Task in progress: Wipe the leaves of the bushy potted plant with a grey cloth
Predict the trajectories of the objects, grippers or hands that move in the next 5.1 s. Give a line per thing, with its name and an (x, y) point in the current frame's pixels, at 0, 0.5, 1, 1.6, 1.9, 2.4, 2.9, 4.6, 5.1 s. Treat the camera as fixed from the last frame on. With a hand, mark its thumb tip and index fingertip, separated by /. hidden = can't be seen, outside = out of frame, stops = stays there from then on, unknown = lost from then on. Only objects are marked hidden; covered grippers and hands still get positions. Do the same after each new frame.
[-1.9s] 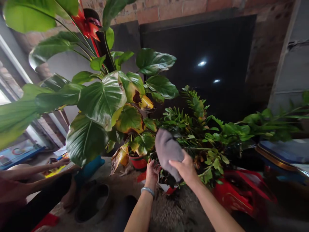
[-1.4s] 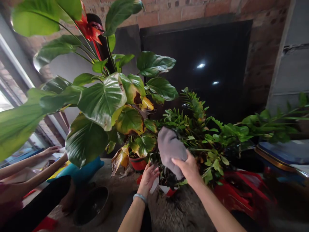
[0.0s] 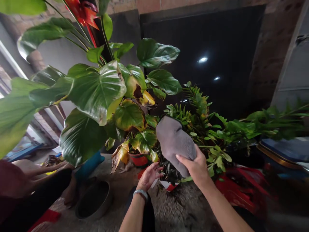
grey cloth: (176, 144) (182, 151) (190, 144) (200, 136) (198, 189) (190, 188) (189, 182) (170, 180) (172, 190)
left hand: (156, 164)/(157, 163) (157, 165)/(159, 163) (161, 164)/(162, 163) (171, 157)/(171, 161) (169, 162)/(167, 164) (169, 164)/(166, 166) (169, 164)/(166, 167) (160, 167)/(159, 163) (162, 171)/(161, 166)
right hand: (177, 158)/(181, 149) (182, 165)/(186, 157) unknown

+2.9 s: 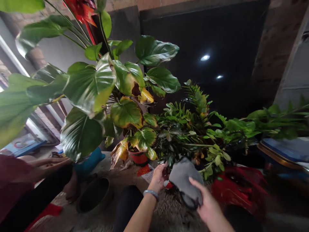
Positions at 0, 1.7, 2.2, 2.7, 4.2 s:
grey cloth: (186, 180) (167, 177) (169, 187) (171, 185) (184, 191)
left hand: (167, 162)/(164, 165) (159, 165)/(158, 161) (160, 168)/(160, 164) (162, 167)/(161, 163) (166, 166)/(162, 166)
right hand: (190, 175)/(190, 174) (170, 183)/(172, 170) (173, 191)/(174, 175) (174, 186)/(174, 175) (189, 181)/(189, 182)

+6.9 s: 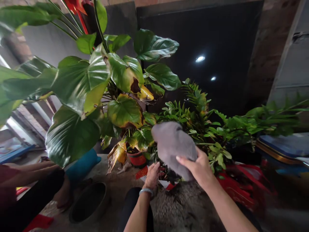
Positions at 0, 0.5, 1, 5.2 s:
grey cloth: (175, 148) (186, 151) (203, 156) (202, 160)
right hand: (177, 157)/(178, 149) (188, 159)/(189, 151) (205, 158)/(203, 154) (200, 162)/(201, 156)

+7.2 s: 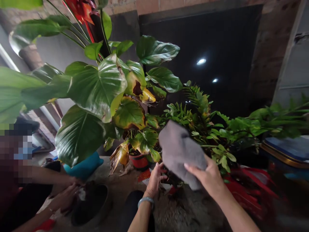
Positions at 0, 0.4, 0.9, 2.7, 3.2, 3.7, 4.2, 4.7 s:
grey cloth: (182, 152) (196, 192) (188, 192) (170, 143) (194, 141) (202, 139) (186, 145) (169, 151)
left hand: (158, 162)/(165, 163) (160, 163)/(166, 163) (168, 167)/(167, 165) (169, 172)/(168, 170) (161, 170)/(159, 167) (162, 169)/(160, 162) (166, 173)/(166, 164) (166, 175)/(166, 171)
right hand: (185, 166)/(185, 157) (198, 181)/(198, 180) (190, 181)/(189, 180) (174, 159)/(173, 152) (195, 155)/(196, 152) (203, 153)/(205, 149) (188, 158)/(188, 153) (174, 167)/(173, 161)

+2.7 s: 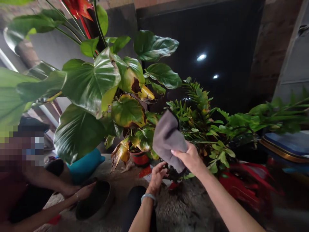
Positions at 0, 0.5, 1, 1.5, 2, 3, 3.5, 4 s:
grey cloth: (169, 140) (193, 138) (201, 135) (185, 141) (169, 148) (199, 149) (173, 166) (184, 148)
left hand: (169, 168)/(168, 166) (161, 166)/(159, 163) (162, 165)/(160, 159) (166, 169)/(166, 160) (166, 171)/(166, 167) (158, 165)/(154, 160) (163, 166)/(162, 163) (157, 158)/(163, 160)
right hand: (174, 155)/(172, 149) (194, 151)/(195, 148) (202, 149)/(204, 145) (187, 154)/(187, 150) (173, 163)/(172, 157) (201, 152)/(200, 147) (175, 173)/(174, 164) (185, 157)/(187, 150)

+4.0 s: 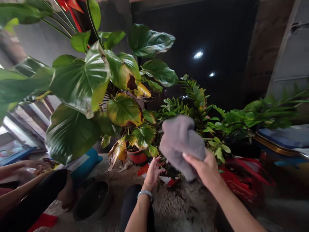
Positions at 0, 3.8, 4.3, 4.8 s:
grey cloth: (182, 145) (183, 150) (198, 159) (189, 174)
left hand: (155, 157)/(161, 158) (150, 156)/(153, 158) (158, 159)/(158, 157) (160, 159)/(158, 158)
right hand: (182, 154)/(185, 148) (185, 160)/(185, 154) (201, 158)/(200, 155) (194, 171)/(194, 169)

